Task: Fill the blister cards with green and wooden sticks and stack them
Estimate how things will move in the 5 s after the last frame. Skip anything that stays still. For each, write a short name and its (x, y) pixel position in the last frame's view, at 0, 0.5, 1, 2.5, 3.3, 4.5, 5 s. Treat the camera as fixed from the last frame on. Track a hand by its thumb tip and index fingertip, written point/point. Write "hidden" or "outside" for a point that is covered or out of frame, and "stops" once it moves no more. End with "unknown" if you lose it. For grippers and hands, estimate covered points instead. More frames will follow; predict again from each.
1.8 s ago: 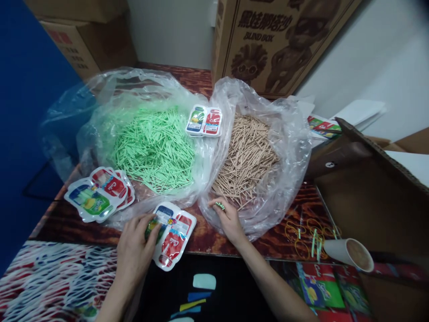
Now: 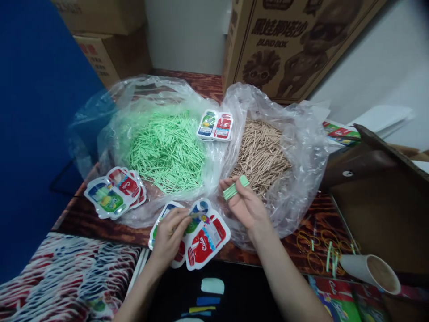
green and red blister card: (203, 233) (211, 229) (211, 232) (206, 202) hidden (180, 207) (186, 208)
small bunch of green sticks: (235, 187) (209, 194) hidden hidden hidden hidden hidden
small bunch of wooden sticks: hidden hidden hidden (231, 182) (226, 233) (227, 210) (228, 209)
left hand: (189, 218)/(196, 217) (199, 213)/(206, 209) (203, 230)/(205, 214) (213, 198)/(209, 204) unknown
right hand: (236, 179)/(235, 181) (208, 196)/(202, 190) (211, 218)/(196, 208) (235, 178)/(233, 181) (216, 213)/(216, 216) (221, 207)/(216, 209) (221, 206)/(216, 208)

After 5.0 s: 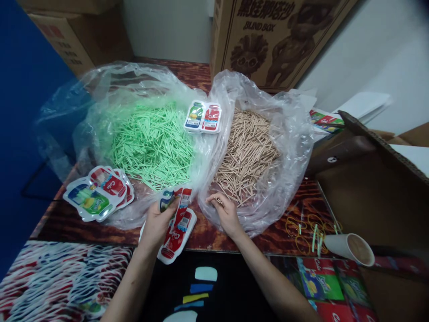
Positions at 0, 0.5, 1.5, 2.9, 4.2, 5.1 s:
green and red blister card: (175, 205) (178, 208) (189, 210) (186, 213) (94, 186) (94, 186)
small bunch of wooden sticks: (219, 202) (219, 200) (221, 192) hidden hidden hidden
left hand: (181, 202)/(181, 201) (183, 204)/(181, 205) (193, 206)/(197, 204) (188, 202)/(188, 206) (174, 205)/(172, 188) (170, 205)/(175, 203)
right hand: (212, 199)/(207, 202) (212, 199)/(208, 202) (215, 190)/(211, 193) (197, 199)/(191, 198) (179, 186)/(180, 183) (175, 183)/(174, 183)

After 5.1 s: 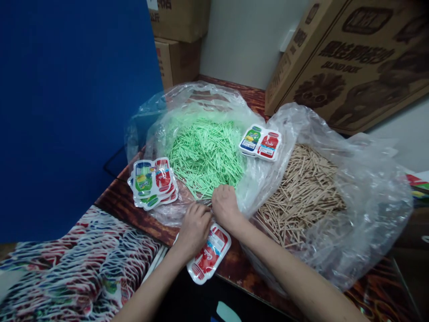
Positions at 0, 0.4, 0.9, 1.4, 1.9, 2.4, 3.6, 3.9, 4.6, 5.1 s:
green and red blister card: (204, 250) (204, 250) (204, 250) (204, 250) (204, 250) (204, 250) (206, 248) (206, 247) (207, 245) (202, 241)
small bunch of green sticks: hidden (227, 188) (238, 186) (239, 199) (239, 201) (251, 212) (243, 189) (267, 226) (262, 238) (255, 237)
left hand: (211, 219)/(216, 219) (210, 219)/(215, 220) (212, 221)/(216, 219) (222, 189)/(219, 181) (232, 180)/(227, 173) (234, 190)/(232, 179) (201, 226)/(203, 230) (199, 233)/(193, 219) (197, 224)/(192, 230) (190, 225)/(190, 226)
right hand: (218, 198)/(216, 197) (225, 181)/(224, 185) (231, 178)/(229, 175) (236, 194)/(235, 195) (235, 195)/(232, 195) (244, 205)/(243, 207) (238, 190)/(236, 188) (261, 223)/(257, 221) (254, 236)/(245, 233) (248, 234)/(240, 232)

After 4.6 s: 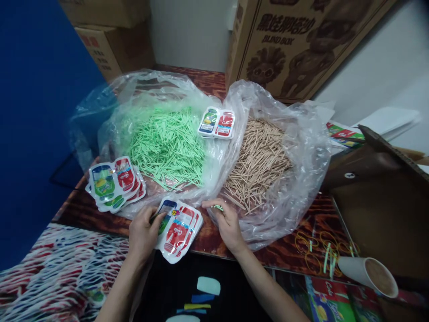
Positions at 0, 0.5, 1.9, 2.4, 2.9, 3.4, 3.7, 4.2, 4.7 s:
green and red blister card: (174, 227) (166, 225) (200, 231) (200, 221) (206, 221) (201, 233) (207, 229) (204, 224) (197, 226)
small bunch of green sticks: (219, 207) (213, 208) (220, 182) (198, 190) hidden hidden hidden hidden hidden
left hand: (164, 212)/(161, 218) (155, 214)/(156, 215) (188, 210)/(193, 212) (186, 203)/(192, 201) (200, 218)/(199, 215) (197, 226)/(198, 232) (213, 223)/(213, 220) (203, 215)/(202, 215) (199, 218)/(199, 217)
right hand: (213, 208)/(205, 207) (208, 208)/(200, 208) (222, 174)/(222, 175) (197, 197)/(192, 189) (205, 204)/(198, 208) (213, 215)/(219, 229) (217, 219)/(218, 228) (256, 205)/(256, 211) (255, 194)/(251, 196)

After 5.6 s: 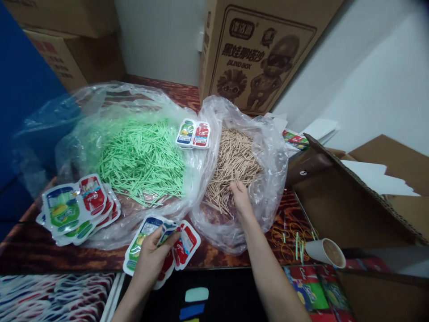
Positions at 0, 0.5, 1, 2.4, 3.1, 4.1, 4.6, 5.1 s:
green and red blister card: (178, 243) (180, 241) (180, 243) (180, 243) (173, 227) (183, 230) (188, 232) (189, 230)
small bunch of wooden sticks: (235, 186) (242, 185) (246, 179) (213, 216) (214, 218) (230, 200) (212, 205) (216, 215)
left hand: (182, 234)/(176, 239) (182, 233)/(178, 237) (184, 234)/(179, 236) (181, 234)/(177, 236) (172, 227)/(172, 223) (186, 224)/(179, 226) (188, 223)/(188, 226) (189, 230)/(189, 218)
right hand: (231, 183)/(230, 190) (242, 181)/(242, 183) (242, 180)/(239, 176) (205, 214)/(200, 216) (205, 213)/(201, 216) (231, 198)/(228, 200) (213, 207)/(209, 206) (199, 219)/(209, 225)

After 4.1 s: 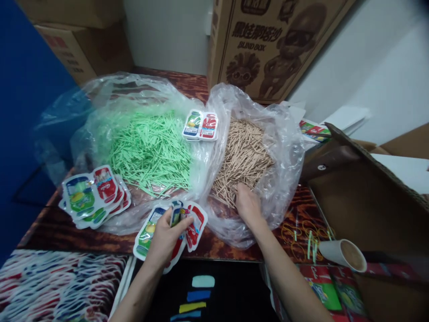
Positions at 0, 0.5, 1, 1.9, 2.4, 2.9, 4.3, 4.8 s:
green and red blister card: (188, 222) (193, 224) (194, 222) (202, 230) (201, 235) (200, 226) (188, 217) (76, 202)
small bunch of wooden sticks: (237, 194) (217, 198) (221, 209) (221, 192) (219, 205) hidden hidden hidden
left hand: (191, 216)/(184, 218) (193, 215)/(193, 218) (194, 222)/(194, 210) (207, 223)/(200, 228) (207, 226)/(205, 222) (202, 220)/(200, 220) (183, 206)/(185, 207) (55, 192)/(62, 188)
right hand: (239, 192)/(235, 194) (218, 201)/(215, 199) (204, 212)/(214, 219) (222, 165)/(220, 182) (221, 184)/(218, 199) (205, 215)/(198, 199) (193, 214)/(194, 208) (195, 209)/(194, 209)

